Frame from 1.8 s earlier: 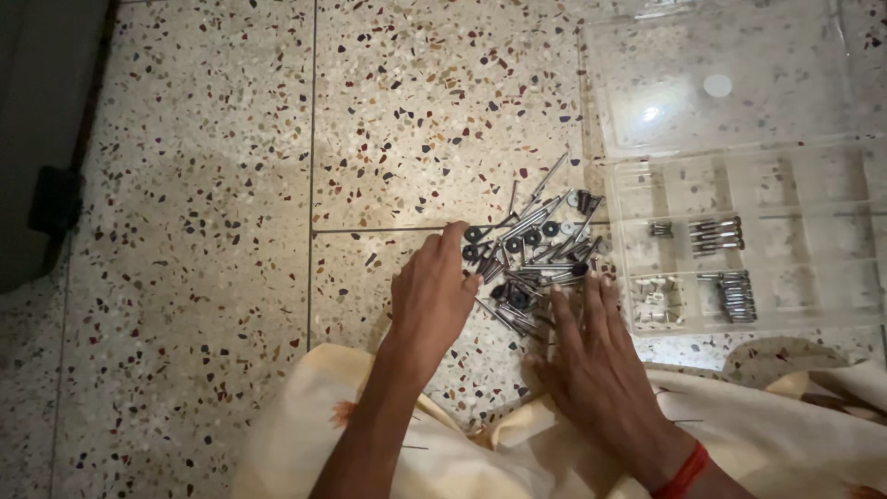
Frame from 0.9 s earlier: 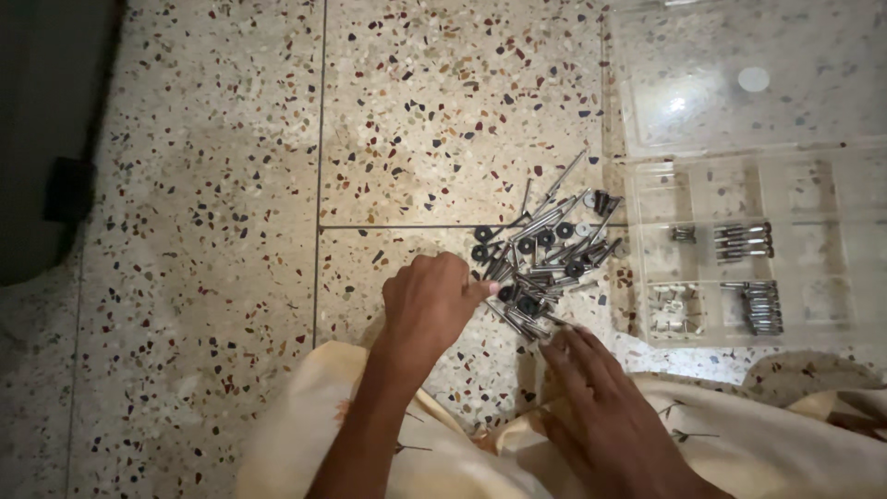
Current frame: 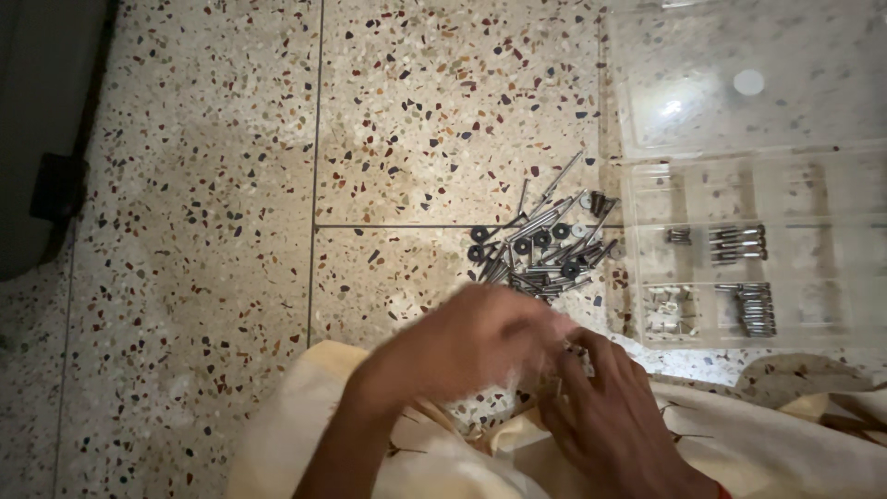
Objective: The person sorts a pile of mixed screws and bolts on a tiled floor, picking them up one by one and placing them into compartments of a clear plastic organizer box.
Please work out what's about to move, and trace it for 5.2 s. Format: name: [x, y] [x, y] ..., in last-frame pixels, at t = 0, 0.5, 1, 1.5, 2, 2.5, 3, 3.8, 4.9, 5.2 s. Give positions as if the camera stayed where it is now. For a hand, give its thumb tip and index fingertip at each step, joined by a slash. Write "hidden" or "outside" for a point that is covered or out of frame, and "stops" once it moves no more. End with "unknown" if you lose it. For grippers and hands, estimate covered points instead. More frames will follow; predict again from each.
left hand: [560, 331]/[534, 372] [557, 378]/[538, 387] [530, 337]/[523, 343] [542, 310]/[537, 313] [573, 341]/[577, 334] [509, 263]/[539, 251] [523, 253]/[511, 257] [503, 262]/[517, 254] [501, 339]/[509, 334] [500, 331]/[505, 334]
right hand: [546, 406]/[546, 346] [543, 406]/[549, 329] [546, 404]/[554, 319] [545, 409]/[550, 324] [554, 409]/[563, 317] [557, 396]/[568, 310] [556, 395]/[543, 321] [552, 377]/[533, 331] [549, 382]/[557, 358] [556, 375]/[566, 357]

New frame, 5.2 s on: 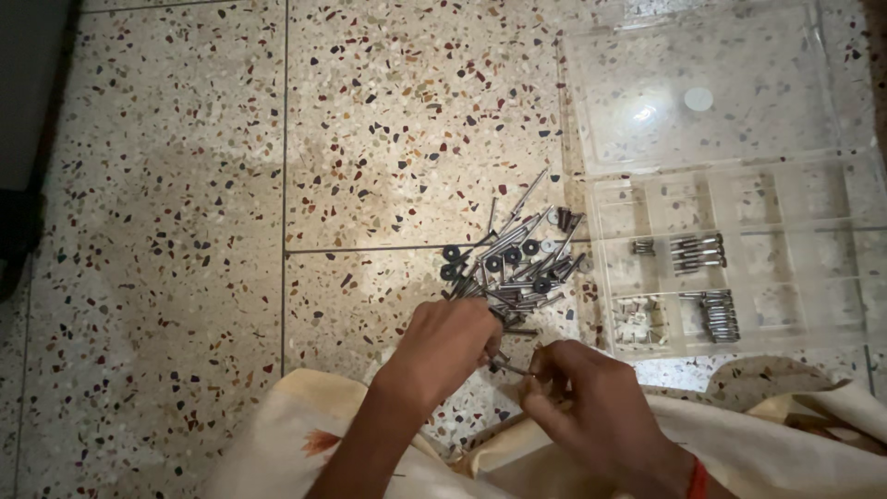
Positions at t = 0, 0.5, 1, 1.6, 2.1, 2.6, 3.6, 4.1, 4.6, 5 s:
clear plastic organizer box: [719, 182] [719, 182] [719, 182] [708, 192] [688, 189] [683, 183] [690, 193] [709, 196] [714, 206] [706, 198]
dark metal screw: [513, 369] [525, 358] [754, 265] [731, 292] [699, 281] [694, 263] [715, 246] [738, 252] [754, 242] [676, 242]
dark metal screw: hidden hidden [498, 352] [498, 353] [497, 353] [495, 351] [586, 395] [609, 431] [599, 442] [596, 367]
left hand: [476, 350]/[481, 353] [489, 353]/[493, 347] [487, 346]/[492, 345] [487, 348]/[492, 347] [486, 347]/[489, 347] [487, 348]/[486, 348] [572, 398]/[575, 385] [595, 435]/[598, 419] [582, 440]/[590, 431] [581, 370]/[587, 358]
right hand: [532, 392]/[540, 373] [538, 382]/[549, 364] [779, 284]/[783, 250] [758, 299]/[763, 264] [728, 288]/[753, 240] [714, 271]/[726, 237] [737, 255]/[729, 242] [766, 253]/[756, 240] [778, 253]/[769, 243] [695, 271]/[696, 247]

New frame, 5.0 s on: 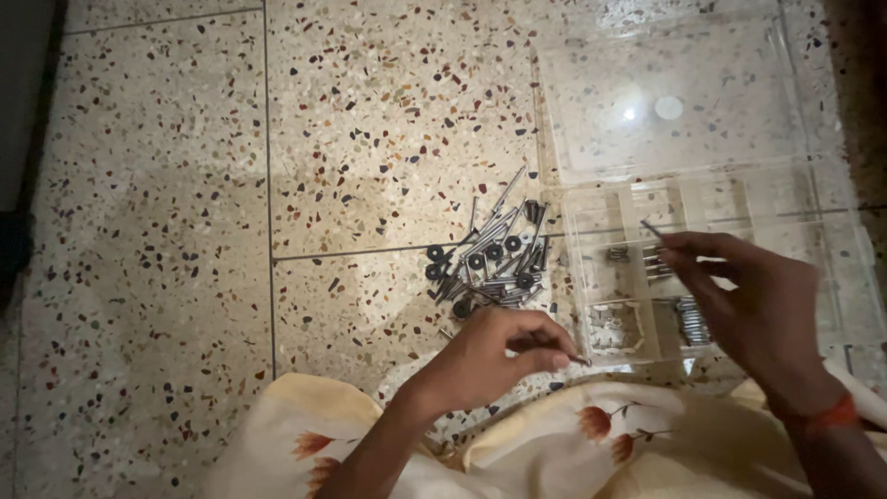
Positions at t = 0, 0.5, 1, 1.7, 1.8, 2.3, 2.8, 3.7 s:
dark metal screw: [654, 231] [600, 212] [593, 201] stops
dark metal screw: [579, 360] [570, 331] [570, 340] [567, 334] [559, 329] [536, 291] [512, 262] [591, 211]
left hand: [564, 363]/[571, 352] [559, 339]/[568, 325] [559, 346]/[568, 332] [558, 343]/[564, 330] [554, 337]/[560, 325] [525, 295]/[540, 286] [497, 264]/[501, 258] [495, 261]/[506, 257]
right hand: [674, 259]/[674, 236] [626, 218]/[606, 203] [610, 217]/[603, 202] [638, 221]/[608, 202] [638, 223]/[609, 201] [637, 238]/[604, 206] [534, 275]/[529, 250] [613, 223]/[608, 215]

